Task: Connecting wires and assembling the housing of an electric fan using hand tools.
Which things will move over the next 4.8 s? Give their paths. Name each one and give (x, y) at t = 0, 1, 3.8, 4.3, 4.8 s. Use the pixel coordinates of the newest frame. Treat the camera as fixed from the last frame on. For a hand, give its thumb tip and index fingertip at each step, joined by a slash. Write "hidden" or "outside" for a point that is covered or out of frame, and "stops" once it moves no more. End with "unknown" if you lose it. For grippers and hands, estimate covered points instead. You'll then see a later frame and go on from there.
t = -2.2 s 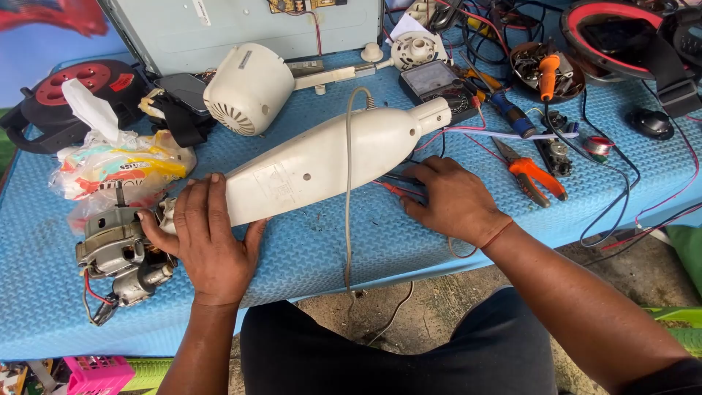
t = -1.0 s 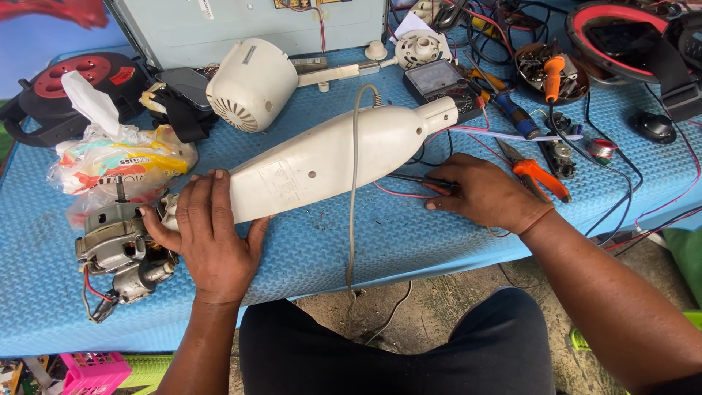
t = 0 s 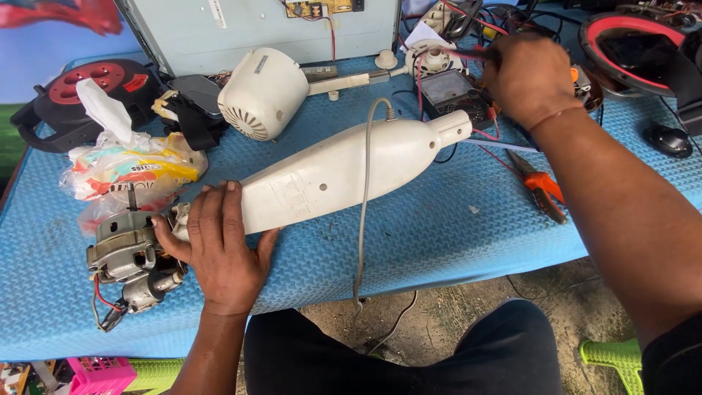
white fan body with motor: (322, 183) (317, 199) (325, 209) (326, 212) (319, 210)
red and black multimeter probes: (474, 55) (450, 92) stops
left hand: (277, 225)/(234, 186) (284, 232)/(251, 193) unknown
right hand: (492, 65)/(499, 61) (438, 202)/(428, 143) (433, 202)/(434, 161) stops

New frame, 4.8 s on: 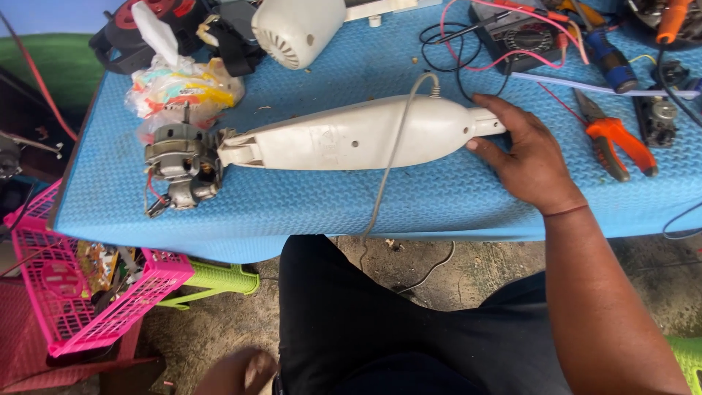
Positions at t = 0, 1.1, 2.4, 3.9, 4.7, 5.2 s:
left hand: (277, 348)/(276, 340) (355, 167)/(313, 110) (286, 173)/(295, 157) (359, 168)/(318, 111) (360, 157)/(319, 112) (360, 159)/(318, 112)
right hand: (471, 144)/(477, 96) (482, 148)/(490, 102) (477, 149)/(483, 101) (473, 147)/(480, 100) (472, 144)/(495, 85) (476, 144)/(493, 94)

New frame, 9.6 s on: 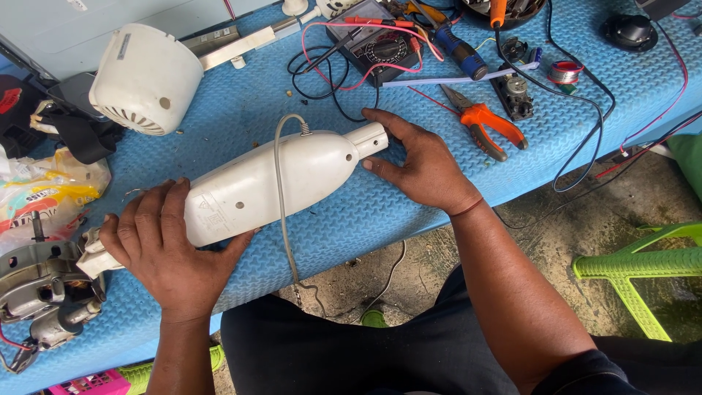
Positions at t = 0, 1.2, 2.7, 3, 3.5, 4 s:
white fan body with motor: (237, 197) (238, 196) (236, 197) (237, 196) (247, 191) (270, 183)
right hand: (365, 165)/(365, 112) (365, 164)/(365, 111) (365, 165)/(365, 112) (369, 164)/(365, 112) (378, 159)/(374, 109) (393, 142)/(386, 102)

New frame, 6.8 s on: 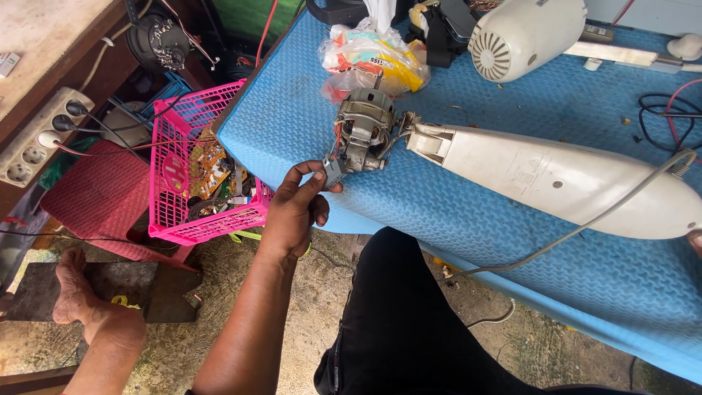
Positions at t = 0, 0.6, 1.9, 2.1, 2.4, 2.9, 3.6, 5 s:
white fan body with motor: hidden (547, 178) (559, 168) (560, 169) (559, 172) (561, 174) stops
small gray capacitor: (332, 171) (337, 166) (375, 167) stops
left hand: (320, 175)/(321, 166) (331, 178)/(320, 166) (616, 188)/(623, 148) (615, 186)/(622, 149) (614, 187)/(622, 149) (607, 189)/(622, 149) (618, 190)/(621, 152) (619, 190)/(621, 155)

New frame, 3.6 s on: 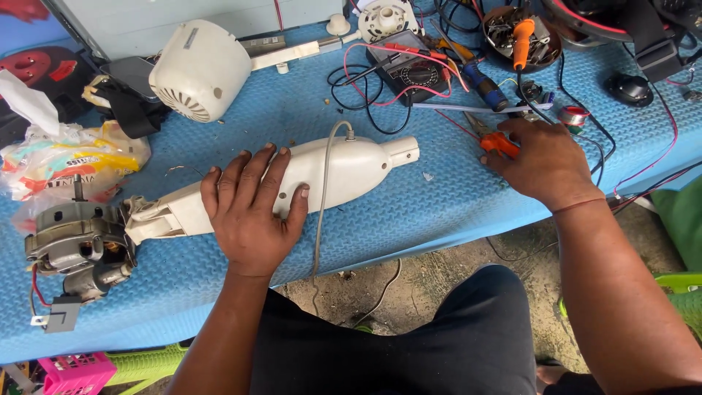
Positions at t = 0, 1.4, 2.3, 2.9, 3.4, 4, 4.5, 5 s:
short red wire: (457, 125) (460, 127) (453, 174) (454, 192) (442, 198) (356, 235) (334, 234) (279, 210)
left hand: (303, 185)/(287, 154) (305, 185)/(289, 156) (305, 184)/(289, 155) (306, 184)/(289, 156) (306, 185)/(290, 156) (292, 196)/(291, 153) (292, 203)/(289, 153) (293, 207)/(289, 155)
right hand: (483, 159)/(501, 127) (483, 137)/(494, 130) (485, 201)/(476, 189) (486, 213)/(486, 206) (475, 221)/(475, 213) (403, 272)/(404, 260) (378, 261)/(378, 250) (323, 228)/(323, 217)

